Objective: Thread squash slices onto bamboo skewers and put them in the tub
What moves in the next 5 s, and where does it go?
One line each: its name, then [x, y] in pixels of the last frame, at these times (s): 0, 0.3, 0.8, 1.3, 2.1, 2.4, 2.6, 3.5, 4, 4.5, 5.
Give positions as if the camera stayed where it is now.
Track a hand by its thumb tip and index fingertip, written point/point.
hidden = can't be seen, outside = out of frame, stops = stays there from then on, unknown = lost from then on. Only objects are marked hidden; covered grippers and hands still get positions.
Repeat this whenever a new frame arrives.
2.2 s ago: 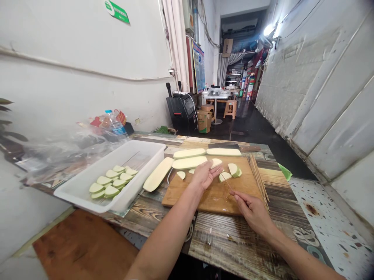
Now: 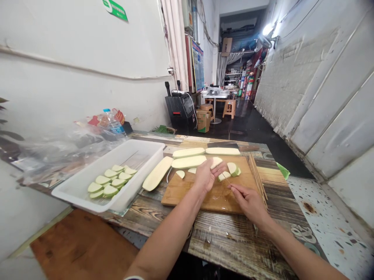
bamboo skewer: [229, 185] [229, 184] [227, 183] [226, 180] [228, 181] [235, 180] [249, 173] [243, 180] [228, 193] stops
half-moon squash slice: [216, 162] [217, 162] [217, 162] [221, 164] [223, 166] [233, 172] [248, 164] [241, 171] [226, 185] stops
half-moon squash slice: hidden hidden hidden hidden hidden hidden [221, 171] [220, 166] [203, 159] stops
left hand: [213, 159]/[214, 160] [214, 159]/[214, 160] [214, 159]/[216, 161] [217, 160]/[219, 162] [221, 163]/[223, 164] [229, 165]/[233, 166] [228, 172]/[226, 169] [220, 168]/[220, 162] [203, 157]/[202, 155] [199, 156]/[198, 153] [200, 155]/[198, 153]
right hand: [231, 189]/[226, 189] [232, 189]/[226, 187] [230, 188]/[226, 187] [231, 185]/[226, 185] [231, 186]/[228, 190] [238, 181]/[233, 182] [249, 175]/[243, 176] [243, 182]/[238, 185] [233, 195]/[228, 198] stops

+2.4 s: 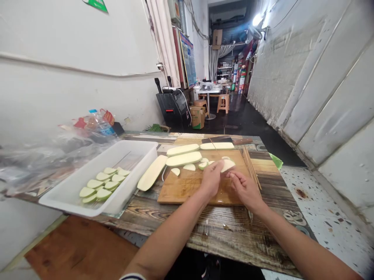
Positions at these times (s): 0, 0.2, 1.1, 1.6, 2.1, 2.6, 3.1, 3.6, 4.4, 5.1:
bamboo skewer: [229, 173] [243, 164] [237, 172] [223, 185] [222, 186] [222, 186] [223, 186] [223, 184] stops
half-moon squash slice: [227, 165] [242, 156] [235, 163] [221, 178] [220, 180] [220, 180] [221, 180] [221, 177] stops
half-moon squash slice: hidden [216, 164] [215, 160] [197, 154] [195, 154] [196, 153] [199, 154] [202, 153] stops
left hand: [223, 158]/[227, 159] [222, 166]/[221, 163] [215, 162]/[214, 156] [197, 152]/[196, 150] [193, 152]/[192, 149] [194, 151]/[193, 149] [197, 151]/[196, 151] [198, 151]/[199, 150] [202, 152]/[201, 150] [199, 149]/[199, 149]
right hand: [232, 173]/[228, 175] [242, 167]/[237, 168] [237, 174]/[233, 177] [227, 187]/[224, 191] [227, 187]/[223, 191] [227, 188]/[221, 191] [227, 188]/[223, 193] [225, 185]/[223, 190] stops

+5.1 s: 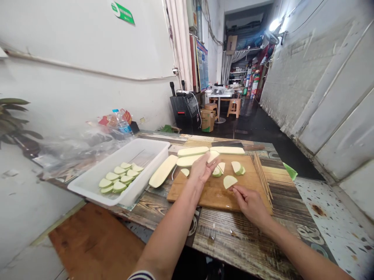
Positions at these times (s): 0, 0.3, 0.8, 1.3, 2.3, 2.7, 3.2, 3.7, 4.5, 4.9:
bamboo skewer: [232, 188] [232, 186] [234, 181] [249, 172] [247, 176] [245, 178] [237, 186] [238, 188] [235, 192] [236, 191]
half-moon squash slice: [230, 181] [230, 179] [234, 175] [249, 166] [246, 171] [244, 172] [235, 179] [236, 180] [233, 185] [233, 185]
half-moon squash slice: [213, 156] [216, 157] [228, 165] [246, 157] [242, 162] [240, 163] [229, 171] [230, 171] [227, 177] [226, 177]
half-moon squash slice: [221, 168] [221, 168] [221, 168] [221, 168] [221, 168] [217, 157] [210, 156] stops
left hand: [209, 152]/[209, 152] [213, 155]/[213, 154] [226, 162]/[227, 162] [220, 167]/[215, 165] [218, 170]/[223, 168] [214, 156]/[216, 151] [207, 153]/[207, 150] [211, 156]/[211, 153] [206, 154]/[208, 152] [206, 154]/[208, 152]
right hand: [233, 191]/[229, 194] [235, 185]/[229, 189] [236, 182]/[232, 187] [250, 175]/[245, 178] [248, 178]/[243, 182] [246, 181]/[240, 184] [239, 188]/[235, 192] [241, 189]/[236, 193] [238, 193]/[234, 198] [238, 193]/[234, 198]

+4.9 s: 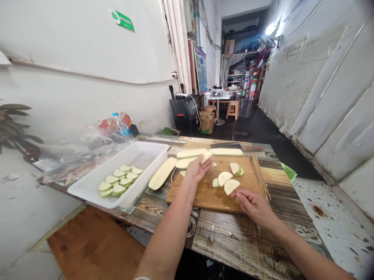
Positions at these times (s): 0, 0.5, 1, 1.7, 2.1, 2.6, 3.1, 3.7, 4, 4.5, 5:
bamboo skewer: [234, 192] [233, 192] [234, 192] [231, 192] [231, 190] [232, 187] [233, 184] [245, 178] [234, 189] [232, 192] [232, 192]
half-moon squash slice: [231, 186] [231, 186] [231, 185] [228, 187] [229, 184] [229, 181] [231, 178] [244, 172] [232, 183] [230, 186] [230, 186]
half-moon squash slice: [224, 178] [225, 178] [225, 178] [223, 177] [223, 175] [224, 171] [226, 169] [240, 163] [226, 175] [223, 179] [223, 179]
half-moon squash slice: [207, 157] [208, 157] [213, 159] [212, 159] [212, 159] [218, 161] [221, 162] [235, 155] [218, 167] [216, 171] [216, 171]
half-moon squash slice: [216, 183] [216, 183] [216, 183] [216, 183] [216, 183] [216, 183] [216, 183] [221, 176] [210, 158] [204, 157] [204, 157]
left hand: [204, 156]/[206, 154] [206, 156]/[207, 155] [211, 158]/[213, 157] [208, 155]/[210, 154] [208, 155]/[211, 154] [215, 157]/[217, 157] [217, 156]/[220, 157] [220, 177]/[220, 175] [209, 158]/[210, 158] [202, 156]/[202, 156] [203, 156]/[202, 156]
right hand: [236, 194]/[232, 199] [236, 193]/[231, 198] [235, 193]/[230, 198] [234, 196]/[229, 199] [232, 191]/[227, 195] [232, 190]/[227, 192] [236, 185]/[232, 188] [246, 181]/[241, 184] [238, 192]/[233, 196] [235, 193]/[231, 198] [235, 194]/[231, 200]

